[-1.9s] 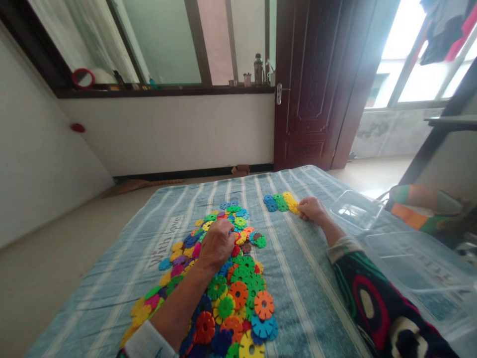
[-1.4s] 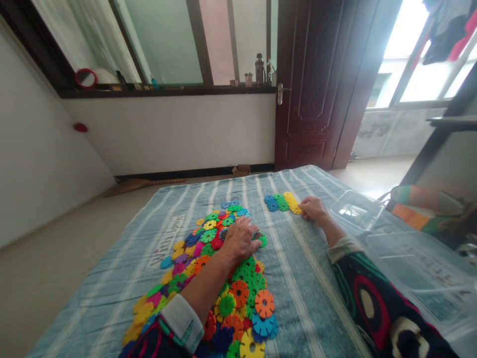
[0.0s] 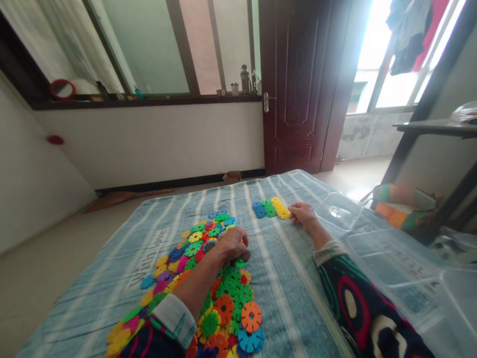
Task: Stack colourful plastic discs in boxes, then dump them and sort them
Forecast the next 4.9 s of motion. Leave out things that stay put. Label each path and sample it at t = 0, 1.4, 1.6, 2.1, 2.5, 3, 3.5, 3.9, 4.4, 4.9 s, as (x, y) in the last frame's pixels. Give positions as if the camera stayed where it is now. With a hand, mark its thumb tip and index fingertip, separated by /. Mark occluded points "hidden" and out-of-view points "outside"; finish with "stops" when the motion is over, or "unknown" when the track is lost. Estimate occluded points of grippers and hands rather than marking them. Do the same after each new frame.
small green plastic disc: (244, 250) (255, 227) (267, 219) (270, 212) stops
small green plastic disc: hidden hidden hidden hidden hidden hidden hidden hidden (249, 226) (271, 217)
left hand: (242, 254)/(246, 251) (251, 227)/(253, 226) (263, 219)/(266, 217) (253, 219)/(256, 220) (223, 230)/(226, 234) (217, 233)/(222, 235) (227, 240)/(228, 236) (223, 237)/(225, 235) (244, 227)/(246, 228) (232, 237)/(235, 240)
right hand: (287, 209)/(288, 210) (288, 208)/(288, 210) (280, 212)/(281, 212) (276, 213)/(276, 220) (278, 213)/(276, 215) (276, 217)/(275, 210) (275, 217)/(275, 213) (270, 216)/(270, 214) (249, 228)/(249, 228) (276, 213)/(274, 217)

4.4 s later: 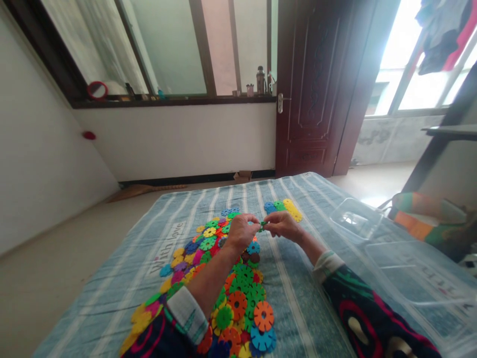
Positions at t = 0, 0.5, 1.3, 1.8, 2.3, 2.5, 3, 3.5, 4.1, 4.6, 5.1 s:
small green plastic disc: (262, 225) (283, 217) stops
small yellow plastic disc: hidden hidden hidden hidden hidden (235, 240) (258, 236) (297, 217) stops
left hand: (257, 225)/(259, 226) (245, 234)/(247, 237) (229, 240)/(231, 244) (236, 247)/(235, 248) (238, 248)/(238, 254) (236, 241)/(238, 244) (251, 239)/(252, 241) (240, 247)/(241, 250) (237, 253)/(238, 255) stops
right hand: (262, 226)/(262, 226) (288, 214)/(285, 218) (287, 219)/(286, 213) (286, 218)/(285, 214) (282, 216)/(281, 216) (276, 219)/(275, 220) (263, 234)/(264, 236) (299, 216)/(301, 220) (297, 221)/(298, 214) (294, 214)/(296, 212) (287, 215)/(287, 216)

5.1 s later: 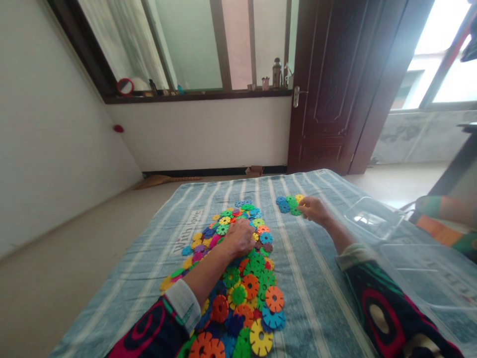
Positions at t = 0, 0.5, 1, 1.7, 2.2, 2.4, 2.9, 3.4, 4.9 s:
small yellow plastic disc: hidden hidden hidden hidden (290, 210) (295, 208) (296, 210) (295, 211) (307, 213)
left hand: (252, 241)/(252, 240) (249, 238)/(250, 243) (248, 240)/(245, 237) (256, 226)/(258, 232) (259, 232)/(259, 238) (255, 236)/(255, 242) (235, 237)/(236, 238) (230, 238)/(230, 240) (230, 240)/(229, 238)
right hand: (298, 208)/(298, 210) (291, 212)/(291, 216) (286, 216)/(286, 220) (270, 224)/(268, 222) (291, 208)/(293, 211) (298, 206)/(299, 210) (300, 207)/(299, 211) (300, 207)/(299, 211) (304, 212)/(312, 211)

